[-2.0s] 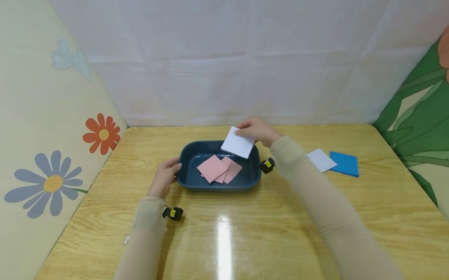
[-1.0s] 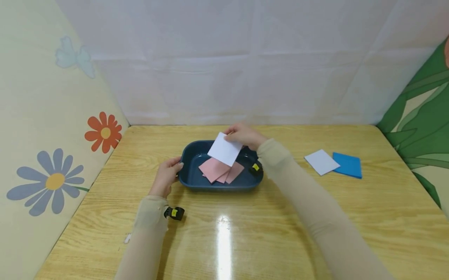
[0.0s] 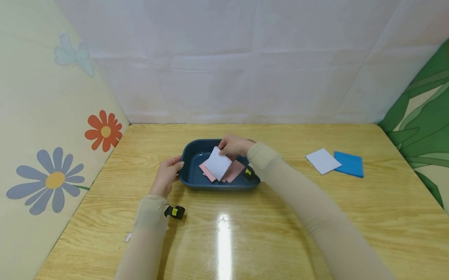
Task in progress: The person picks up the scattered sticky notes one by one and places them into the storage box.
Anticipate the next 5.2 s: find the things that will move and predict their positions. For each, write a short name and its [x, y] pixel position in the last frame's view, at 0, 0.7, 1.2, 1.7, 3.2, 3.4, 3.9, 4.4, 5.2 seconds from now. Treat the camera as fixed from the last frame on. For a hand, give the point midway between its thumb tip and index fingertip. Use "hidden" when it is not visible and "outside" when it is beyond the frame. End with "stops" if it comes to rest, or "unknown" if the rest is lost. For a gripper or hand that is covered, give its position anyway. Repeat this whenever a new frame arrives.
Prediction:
right hand: [219, 153] [235, 145] [249, 138] [261, 137] [290, 141] [292, 142] [298, 144] [303, 145] [311, 147]

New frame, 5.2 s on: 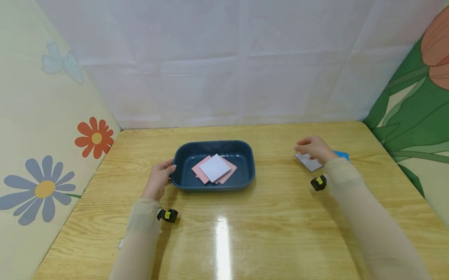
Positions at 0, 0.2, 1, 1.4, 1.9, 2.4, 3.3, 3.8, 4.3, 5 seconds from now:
right hand: [300, 145] [302, 145] [312, 146] [310, 149] [312, 154] [311, 157] [314, 161] [314, 161] [316, 156] [322, 148]

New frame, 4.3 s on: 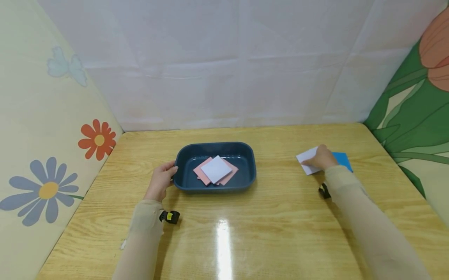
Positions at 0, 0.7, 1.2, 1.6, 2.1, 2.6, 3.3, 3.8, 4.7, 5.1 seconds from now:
white sticky note pad: [311, 161] [313, 157] [311, 155] [310, 153] [305, 152] [299, 153] [293, 150] [289, 149] [282, 148] [279, 148]
right hand: [316, 157] [323, 150] unknown

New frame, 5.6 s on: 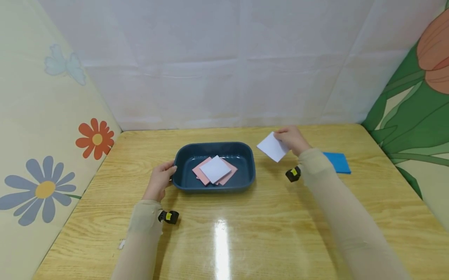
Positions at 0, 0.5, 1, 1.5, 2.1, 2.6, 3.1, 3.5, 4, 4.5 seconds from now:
white sticky note pad: [274, 147] [271, 145] [267, 144] [262, 143] [256, 143] [252, 143] [247, 143] [242, 142] [236, 144] [230, 146]
right hand: [278, 135] [275, 133] [271, 132] [266, 131] [260, 131] [255, 130] [250, 129] [245, 129] [238, 131] [231, 133]

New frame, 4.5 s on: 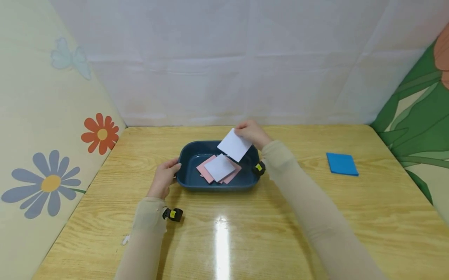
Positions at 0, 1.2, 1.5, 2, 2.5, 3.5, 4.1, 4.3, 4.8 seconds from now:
white sticky note pad: [235, 145] [209, 157] [203, 161] [202, 169] stops
right hand: [236, 132] [213, 146] [207, 151] [206, 156] [220, 148] [241, 141] [254, 142] [257, 142] [264, 143]

